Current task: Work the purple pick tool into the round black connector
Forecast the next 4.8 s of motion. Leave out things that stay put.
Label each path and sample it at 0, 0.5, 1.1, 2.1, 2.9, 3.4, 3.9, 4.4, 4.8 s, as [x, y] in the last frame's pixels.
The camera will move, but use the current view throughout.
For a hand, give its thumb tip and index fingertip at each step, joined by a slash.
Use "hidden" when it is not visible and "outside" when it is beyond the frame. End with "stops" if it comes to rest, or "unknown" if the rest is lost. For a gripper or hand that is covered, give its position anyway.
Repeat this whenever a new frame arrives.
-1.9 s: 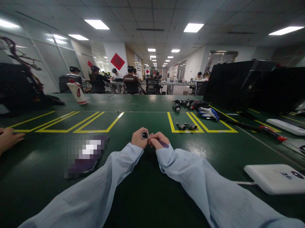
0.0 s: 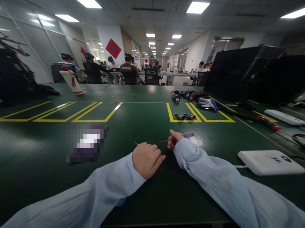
round black connector: [148, 152] [152, 155] [154, 146] stops
purple pick tool: [178, 137] [173, 148] [171, 147] [176, 147] [176, 146] [173, 153] [173, 152] stops
left hand: [165, 157]/[157, 160] [161, 160]/[156, 157] [156, 151]/[158, 142] [156, 151]/[160, 138] [156, 149]/[159, 138] [155, 146]/[157, 138] [155, 146]/[158, 139] stops
right hand: [169, 129]/[170, 138] [161, 140]/[168, 154] [161, 139]/[167, 153] [160, 142]/[163, 148] [161, 141]/[163, 148] [158, 147]/[160, 152] [158, 147]/[160, 153] [157, 147]/[160, 152] [158, 144]/[161, 151]

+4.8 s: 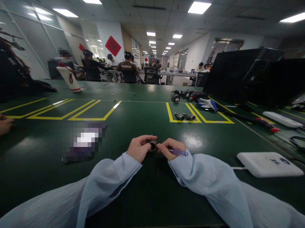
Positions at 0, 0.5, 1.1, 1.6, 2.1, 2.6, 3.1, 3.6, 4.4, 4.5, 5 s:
round black connector: [153, 146] [154, 145] [154, 144] [155, 143] [155, 144] [154, 141] [153, 142] [153, 143] [150, 140] [150, 141] [149, 138]
purple pick tool: [173, 151] [174, 150] [173, 150] [175, 143] [174, 149] [176, 140] [173, 151] [171, 151] [171, 149] [171, 150] [170, 147]
left hand: [151, 147]/[157, 138] [153, 148]/[158, 139] [156, 150]/[158, 136] [158, 148]/[158, 136] [158, 148]/[158, 137] [158, 146]/[156, 134] [154, 144]/[155, 136] [154, 143]/[155, 137] [154, 140]/[153, 135] [153, 140]/[152, 135] [152, 140]/[152, 132]
right hand: [158, 145]/[160, 152] [159, 144]/[162, 151] [158, 144]/[161, 150] [162, 137]/[164, 144] [159, 143]/[161, 148] [166, 133]/[166, 140] [156, 147]/[158, 151] [155, 146]/[158, 152] [157, 146]/[164, 158] [157, 146]/[164, 157] [158, 142]/[162, 154]

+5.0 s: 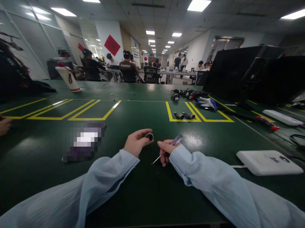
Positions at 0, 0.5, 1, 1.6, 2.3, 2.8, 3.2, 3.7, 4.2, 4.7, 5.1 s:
round black connector: [149, 137] [152, 139] [152, 141] [153, 141] [153, 142] [154, 142] [154, 143] [151, 140] [151, 138] [155, 140] [156, 141]
purple pick tool: [170, 146] [175, 146] [173, 151] [173, 153] [173, 151] [173, 151] [174, 148] [171, 150] [168, 152] [177, 143] [174, 146]
left hand: [151, 139]/[152, 131] [154, 141]/[155, 132] [157, 141]/[156, 135] [157, 142]/[156, 135] [156, 141]/[156, 135] [158, 142]/[157, 136] [156, 142]/[157, 136] [154, 141]/[154, 133] [155, 141]/[153, 132] [157, 142]/[155, 134] [157, 141]/[154, 137]
right hand: [158, 141]/[161, 153] [162, 139]/[161, 146] [158, 142]/[160, 148] [158, 143]/[159, 149] [159, 141]/[159, 149] [158, 141]/[160, 149] [160, 138]/[161, 147] [154, 151]/[162, 161] [152, 151]/[159, 162] [163, 134]/[163, 142] [160, 138]/[160, 146]

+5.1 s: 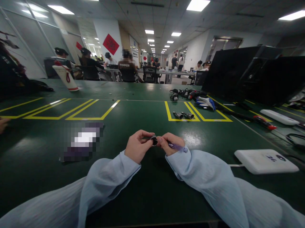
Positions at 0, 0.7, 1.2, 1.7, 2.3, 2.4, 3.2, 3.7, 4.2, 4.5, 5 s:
round black connector: [154, 141] [153, 139] [128, 111] [129, 109] [151, 124] [152, 125] [149, 125] [150, 127] stops
purple pick tool: [173, 146] [172, 144] [170, 126] [169, 125] [170, 124] [171, 124] [169, 126] [166, 131] [166, 127] stops
left hand: [155, 141]/[153, 136] [152, 137]/[150, 136] [129, 111]/[128, 111] [129, 110]/[128, 107] [153, 128]/[152, 120] [156, 130]/[154, 123] [155, 127]/[151, 127] [154, 129]/[153, 129] stops
right hand: [158, 138]/[159, 146] [157, 136]/[158, 144] [160, 118]/[162, 125] [160, 118]/[161, 125] [164, 117]/[164, 124] [165, 117]/[164, 124] [163, 119]/[160, 126] [158, 128]/[156, 128] [159, 126]/[158, 126] stops

